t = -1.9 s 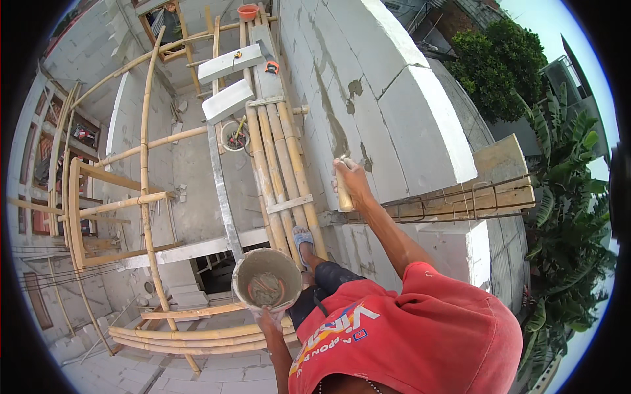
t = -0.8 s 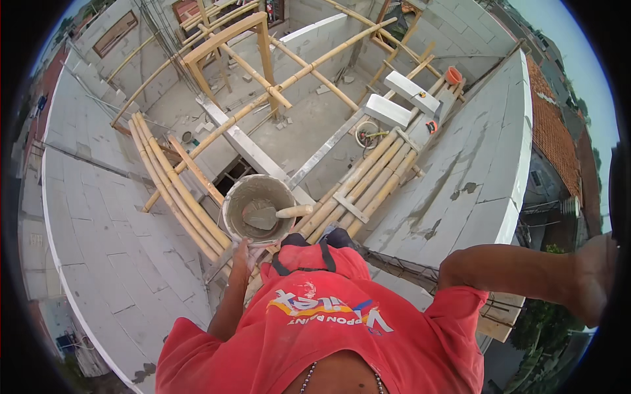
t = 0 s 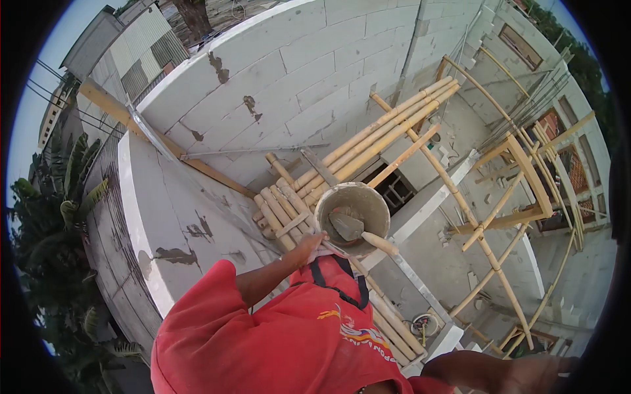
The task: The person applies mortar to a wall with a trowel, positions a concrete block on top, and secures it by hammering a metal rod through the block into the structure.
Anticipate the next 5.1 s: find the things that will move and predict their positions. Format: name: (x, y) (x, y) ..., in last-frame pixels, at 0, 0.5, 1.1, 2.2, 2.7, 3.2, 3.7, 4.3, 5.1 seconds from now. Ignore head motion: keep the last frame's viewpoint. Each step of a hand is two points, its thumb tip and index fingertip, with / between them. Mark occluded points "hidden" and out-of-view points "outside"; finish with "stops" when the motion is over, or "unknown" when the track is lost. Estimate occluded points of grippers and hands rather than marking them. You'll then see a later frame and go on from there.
grey mortar bucket: (352, 219) (298, 210) (270, 196) (285, 194) (271, 201) stops
left hand: (327, 233)/(327, 229) (288, 234)/(281, 228) (272, 225)/(264, 219) (264, 294)/(271, 294) (286, 303)/(292, 309) (251, 227)/(256, 232) (245, 241)/(249, 244) (257, 251)/(260, 255) (262, 256)/(265, 260)

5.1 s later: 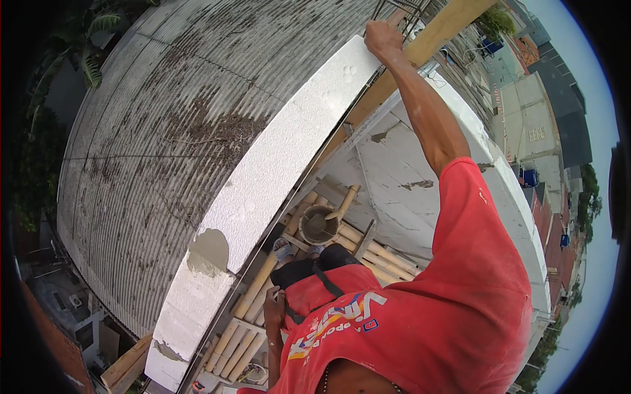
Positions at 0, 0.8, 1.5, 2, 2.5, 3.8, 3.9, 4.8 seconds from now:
left hand: (283, 291)/(277, 287) (276, 299)/(272, 295) (277, 287)/(271, 283) (285, 278)/(279, 272) (350, 274)/(353, 269) (365, 61)/(369, 61) (370, 63)/(378, 55) (385, 89)/(369, 103)
right hand: (374, 36)/(376, 36) (368, 24)/(371, 21) (370, 37)/(369, 41) (369, 33)/(374, 35) (393, 83)/(394, 74) (397, 83)/(395, 76) (395, 81)/(393, 74) (417, 108)/(419, 101)

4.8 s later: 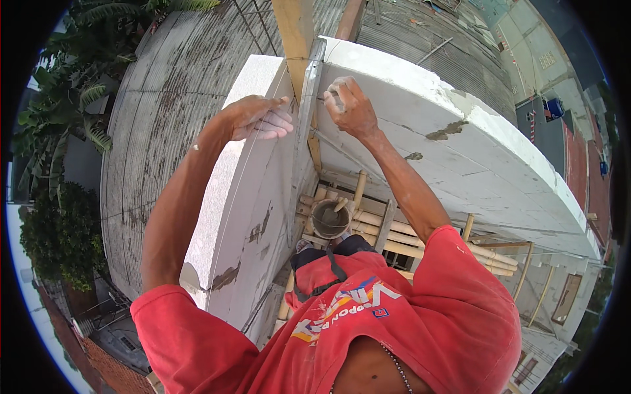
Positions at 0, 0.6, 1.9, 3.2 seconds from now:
left hand: (284, 99)/(282, 116) (297, 82)/(303, 84) (286, 84)/(295, 87) (124, 106)/(127, 115)
right hand: (334, 97)/(334, 89) (338, 30)/(333, 20) (344, 67)/(339, 65) (325, 12)/(322, 14)

